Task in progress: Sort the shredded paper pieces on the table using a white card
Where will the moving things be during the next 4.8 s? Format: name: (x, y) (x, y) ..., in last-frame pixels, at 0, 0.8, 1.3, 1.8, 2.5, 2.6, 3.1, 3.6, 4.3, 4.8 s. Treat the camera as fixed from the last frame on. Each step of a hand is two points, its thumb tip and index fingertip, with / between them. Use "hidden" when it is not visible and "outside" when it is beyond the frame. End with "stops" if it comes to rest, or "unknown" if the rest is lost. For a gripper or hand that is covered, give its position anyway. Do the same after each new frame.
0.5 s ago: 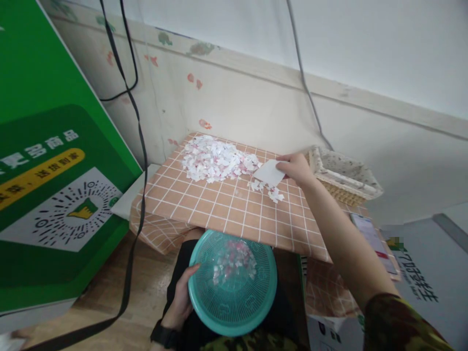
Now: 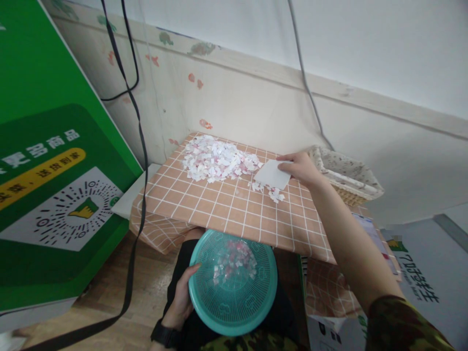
white card: (273, 175) (281, 186) (278, 186) (278, 182) (276, 187) (274, 189) (268, 188) (273, 187) (261, 181) (256, 180)
right hand: (279, 168)/(275, 161) (288, 178)/(282, 171) (285, 177)/(280, 169) (285, 174)/(282, 165) (283, 179)/(278, 170) (281, 181)/(276, 172) (277, 184)/(277, 173) (282, 185)/(283, 173) (270, 178)/(267, 164) (266, 182)/(260, 169)

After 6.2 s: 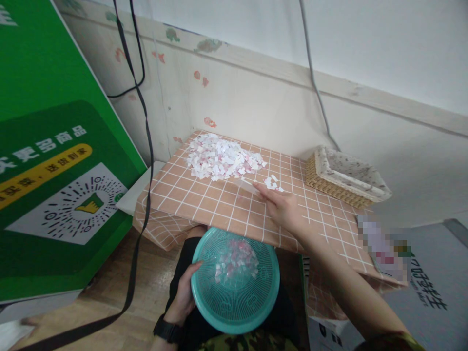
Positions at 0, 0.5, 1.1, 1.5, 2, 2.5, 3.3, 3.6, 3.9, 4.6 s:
white card: (249, 188) (245, 188) (250, 183) (247, 178) (250, 177) (256, 175) (242, 196) (245, 191) (261, 183) hidden
teal plastic colander: (235, 279) (235, 279) (230, 285) (241, 286) (241, 282) (241, 282) (236, 279) stops
right hand: (265, 198)/(255, 185) (262, 201)/(250, 190) (268, 198)/(255, 186) (261, 187)/(247, 174) (267, 178)/(252, 169) (272, 175)/(262, 167) (262, 211)/(248, 198) (263, 210)/(249, 195) (273, 206)/(263, 186) unknown

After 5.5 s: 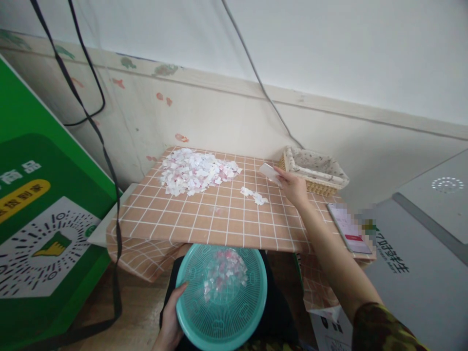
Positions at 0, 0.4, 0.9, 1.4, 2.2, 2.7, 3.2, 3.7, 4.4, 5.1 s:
white card: (271, 175) (271, 168) (265, 180) (265, 193) (240, 202) (241, 208) (232, 225) (236, 205) (228, 214) (226, 205)
teal plastic colander: (222, 293) (221, 293) (222, 294) (222, 293) (218, 298) (210, 299) (211, 298) (205, 300) (197, 297) (195, 302)
left hand: (189, 285)/(191, 283) (189, 286)/(192, 283) (189, 284)/(193, 282) (189, 284)/(195, 282) (180, 284)/(186, 283) (167, 284)/(174, 284) (166, 286)/(172, 282) (158, 285)/(163, 283) (147, 286)/(156, 283) (146, 288)/(151, 285)
right hand: (280, 176)/(277, 167) (279, 179)/(273, 165) (273, 185)/(270, 177) (277, 193)/(272, 186) (247, 194)/(243, 185) (248, 200)/(244, 193) (240, 216)/(234, 207) (243, 198)/(239, 190) (235, 208)/(231, 200) (235, 199)/(232, 192)

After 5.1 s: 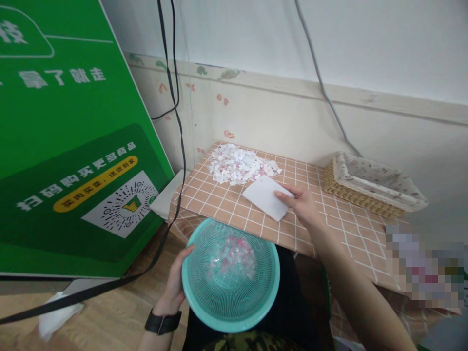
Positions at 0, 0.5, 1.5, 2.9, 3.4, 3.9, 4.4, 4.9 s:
white card: (268, 198) (269, 196) (263, 178) (265, 185) (270, 184) (271, 185) (260, 179) (262, 180)
teal plastic colander: (231, 274) (241, 278) (254, 271) stops
left hand: (196, 249)/(199, 248) (208, 264)/(213, 261) (222, 251)/(227, 252) stops
right hand: (278, 193)/(275, 187) (273, 201)/(270, 195) (269, 179)/(267, 179) (269, 185)/(272, 187) (273, 184)/(275, 186) (275, 184)/(276, 185) (265, 180)/(267, 181) (265, 179)/(268, 182)

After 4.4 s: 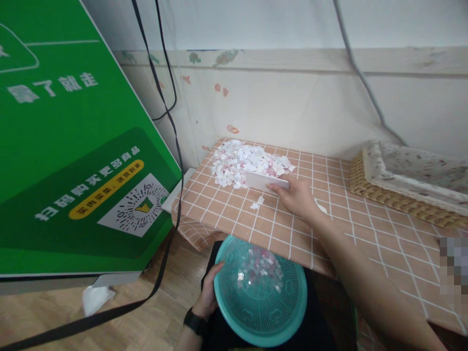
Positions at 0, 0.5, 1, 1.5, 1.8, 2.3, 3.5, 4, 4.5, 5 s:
white card: (266, 183) (269, 185) (267, 184) (268, 184) (268, 188) (269, 190) (274, 191) (268, 196) (257, 202) (265, 222)
right hand: (272, 185)/(275, 185) (272, 184)/(276, 186) (272, 185)/(274, 185) (273, 185)/(277, 189) (272, 187)/(276, 189) (272, 189)/(277, 192) (277, 188)/(281, 188) (270, 193)/(274, 193) (262, 199)/(266, 204) (269, 222)/(271, 227)

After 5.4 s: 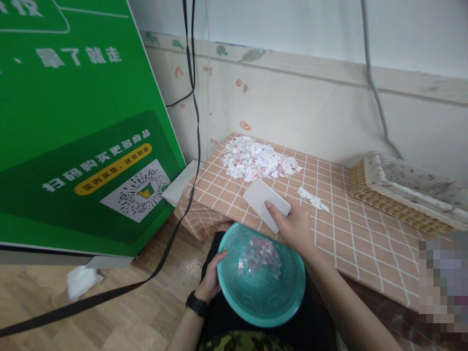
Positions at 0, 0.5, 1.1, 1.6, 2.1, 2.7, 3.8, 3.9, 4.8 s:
white card: (266, 206) (264, 209) (274, 209) (273, 203) (271, 208) (261, 217) (297, 204) (288, 205) (278, 191)
teal plastic colander: (261, 273) (260, 272) (260, 273) (260, 272) (261, 272) (260, 272) (259, 275) (259, 274) (241, 274)
left hand: (227, 252)/(233, 255) (227, 251)/(233, 254) (227, 252)/(232, 254) (227, 252)/(231, 254) (227, 252)/(232, 254) (227, 252)/(232, 253) (229, 253)/(232, 253) (229, 253)/(232, 253) (212, 248)/(213, 248)
right hand: (272, 205)/(271, 205) (268, 218)/(267, 209) (277, 214)/(277, 209) (275, 206)/(275, 205) (273, 215)/(273, 208) (270, 233)/(264, 217) (301, 216)/(297, 203) (293, 215)/(288, 202) (285, 195)/(281, 192)

